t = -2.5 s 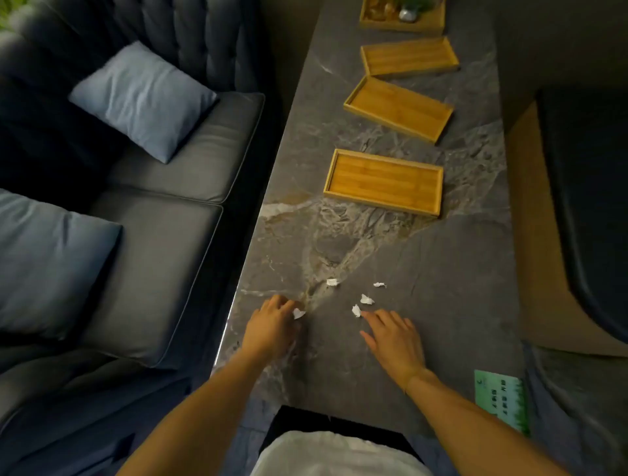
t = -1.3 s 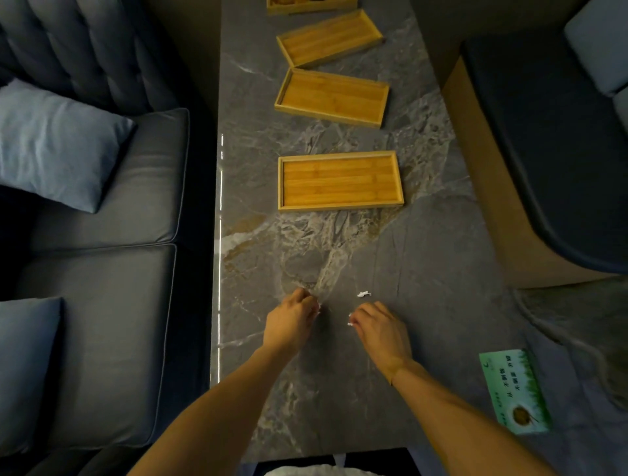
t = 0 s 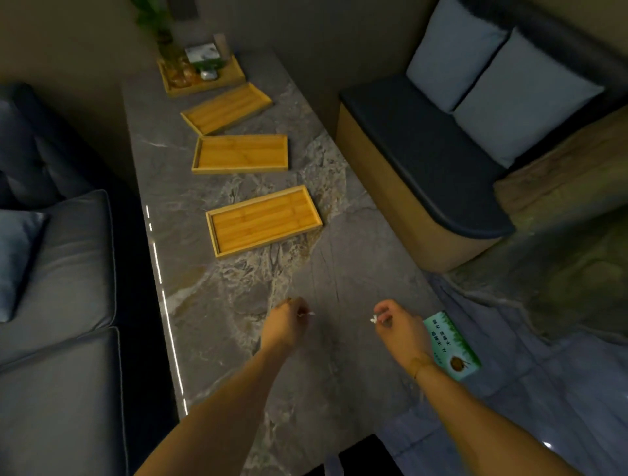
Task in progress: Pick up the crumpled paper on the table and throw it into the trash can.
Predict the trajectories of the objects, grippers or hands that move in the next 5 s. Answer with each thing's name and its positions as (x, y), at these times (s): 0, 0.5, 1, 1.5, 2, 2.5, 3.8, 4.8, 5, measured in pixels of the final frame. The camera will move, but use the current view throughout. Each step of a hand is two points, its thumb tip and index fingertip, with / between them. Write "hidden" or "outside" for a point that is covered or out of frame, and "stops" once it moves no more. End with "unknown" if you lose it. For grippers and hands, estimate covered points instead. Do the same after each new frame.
crumpled white paper scraps: (310, 314) (412, 342) outside outside outside outside outside outside outside
crumpled white paper scraps: (375, 319) (495, 367) outside outside outside outside outside outside outside
left hand: (313, 314)/(310, 313) (417, 342)/(411, 339) outside outside outside outside outside outside outside
right hand: (380, 321)/(376, 314) (495, 376)/(494, 365) outside outside outside outside outside outside outside

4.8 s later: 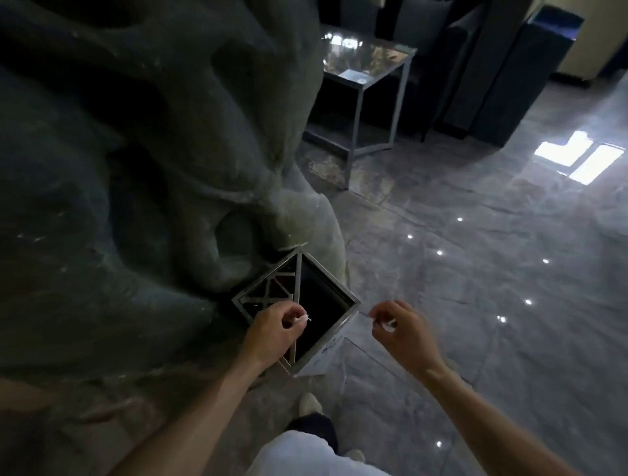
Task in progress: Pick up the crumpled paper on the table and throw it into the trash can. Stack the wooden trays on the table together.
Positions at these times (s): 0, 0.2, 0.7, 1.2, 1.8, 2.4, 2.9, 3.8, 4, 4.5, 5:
crumpled white paper scraps: (302, 318) (287, 310) (288, 320) (303, 325) hidden hidden hidden hidden hidden hidden hidden
crumpled white paper scraps: (389, 325) (356, 307) (327, 300) (327, 300) hidden hidden hidden hidden hidden hidden hidden
left hand: (306, 318)/(305, 317) (289, 309)/(288, 308) (291, 317)/(291, 317) (305, 322)/(303, 321) (302, 315)/(295, 315) (289, 327)/(278, 334) outside outside outside outside outside
right hand: (371, 324)/(367, 316) (347, 309)/(341, 302) (329, 303)/(322, 298) (328, 299)/(323, 299) (319, 292)/(311, 291) (303, 285)/(294, 284) (207, 423)/(189, 415) outside outside outside outside

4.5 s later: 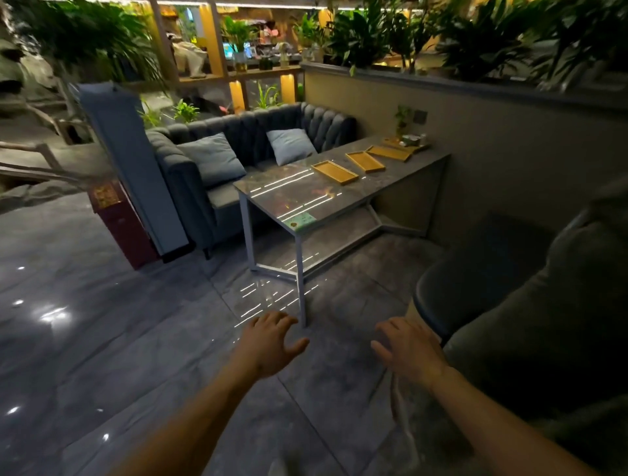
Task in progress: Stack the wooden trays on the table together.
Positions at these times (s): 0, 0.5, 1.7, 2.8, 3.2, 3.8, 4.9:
left hand: (306, 339)/(297, 319) (298, 244)/(296, 236) (355, 182)/(350, 180) (345, 159)/(338, 164) (344, 166)/(332, 170) (344, 180)/(328, 173) (360, 162)/(353, 160)
right hand: (372, 341)/(376, 328) (339, 254)/(346, 247) (384, 188)/(386, 186) (362, 156)/(360, 156) (354, 161)/(348, 158) (356, 177)/(343, 166) (375, 161)/(373, 155)

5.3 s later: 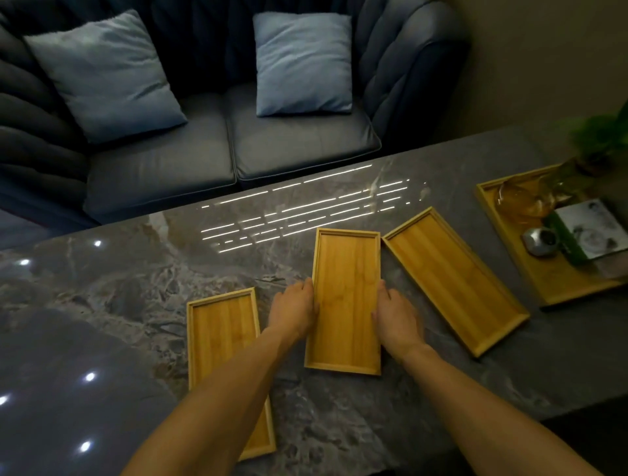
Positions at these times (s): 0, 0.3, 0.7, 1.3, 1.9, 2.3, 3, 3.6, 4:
rectangular wooden tray: (345, 299) (341, 298) (272, 343) (223, 379) (221, 377) (229, 372) stops
left hand: (315, 298)/(311, 284) (311, 296)/(308, 281) (237, 351)/(234, 336) (186, 385)/(188, 372) outside/(199, 407) (207, 472)/(205, 414) (209, 473)/(206, 415) (208, 474)/(203, 416) outside/(200, 419)
right hand: (377, 304)/(384, 281) (371, 300)/(371, 293) (300, 339)/(300, 323) (251, 382)/(255, 353) outside/(237, 403) (258, 465)/(253, 397) (260, 468)/(258, 401) stops

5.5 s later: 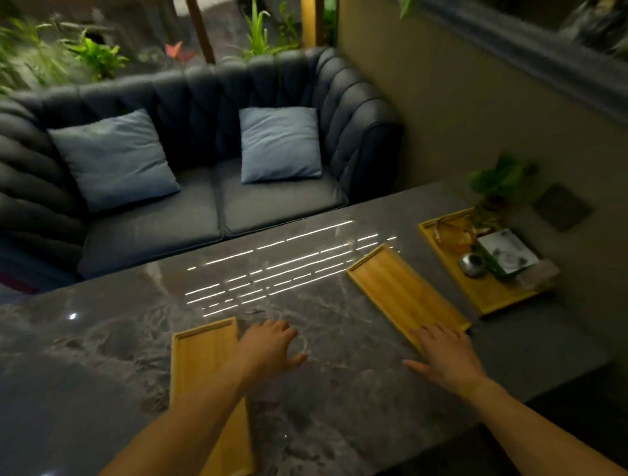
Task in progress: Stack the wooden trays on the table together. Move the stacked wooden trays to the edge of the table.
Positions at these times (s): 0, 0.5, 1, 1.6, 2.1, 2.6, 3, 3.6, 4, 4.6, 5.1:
rectangular wooden tray: (407, 297) (406, 296) (401, 311) (392, 313) (310, 326) (208, 404) (210, 408) (205, 407) (204, 407) (210, 399) (211, 399)
left hand: (306, 353)/(296, 331) (370, 307)/(376, 269) (392, 313)/(360, 291) (392, 316)/(361, 296) (301, 338)/(269, 314) (189, 424)/(177, 390) (191, 427)/(177, 389) outside/(184, 438) outside/(167, 433) outside/(168, 431) outside/(170, 429)
right hand: (402, 359)/(411, 328) (420, 350)/(439, 291) (416, 322)/(435, 290) (390, 315)/(416, 293) (314, 344)/(329, 298) (206, 426)/(237, 373) (205, 436)/(237, 382) outside/(228, 420) outside/(235, 413) (244, 475)/(237, 410) (244, 475)/(236, 415)

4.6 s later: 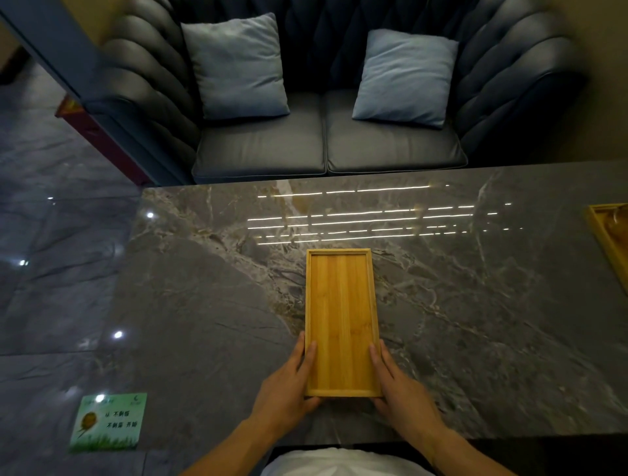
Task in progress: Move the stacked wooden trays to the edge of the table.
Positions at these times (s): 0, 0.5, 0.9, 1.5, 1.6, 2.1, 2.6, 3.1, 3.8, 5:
rectangular wooden tray: (342, 322) (342, 321) (342, 321) (342, 324) (341, 325) (341, 324) (341, 323) (342, 324) (446, 364) (557, 389)
left hand: (324, 397)/(314, 338) (323, 397)/(314, 337) (319, 397)/(313, 338) (315, 394)/(307, 342) (315, 394)/(306, 342) (317, 396)/(306, 342) (328, 375)/(300, 326) (323, 332)/(320, 319) (422, 354)/(419, 341) (463, 418)/(520, 394)
right hand: (369, 396)/(373, 340) (369, 396)/(369, 343) (370, 395)/(374, 343) (387, 419)/(374, 357) (383, 411)/(372, 354) (384, 420)/(371, 363) (371, 388)/(389, 330) (356, 350)/(374, 315) (442, 394)/(492, 380) (483, 446)/(528, 407)

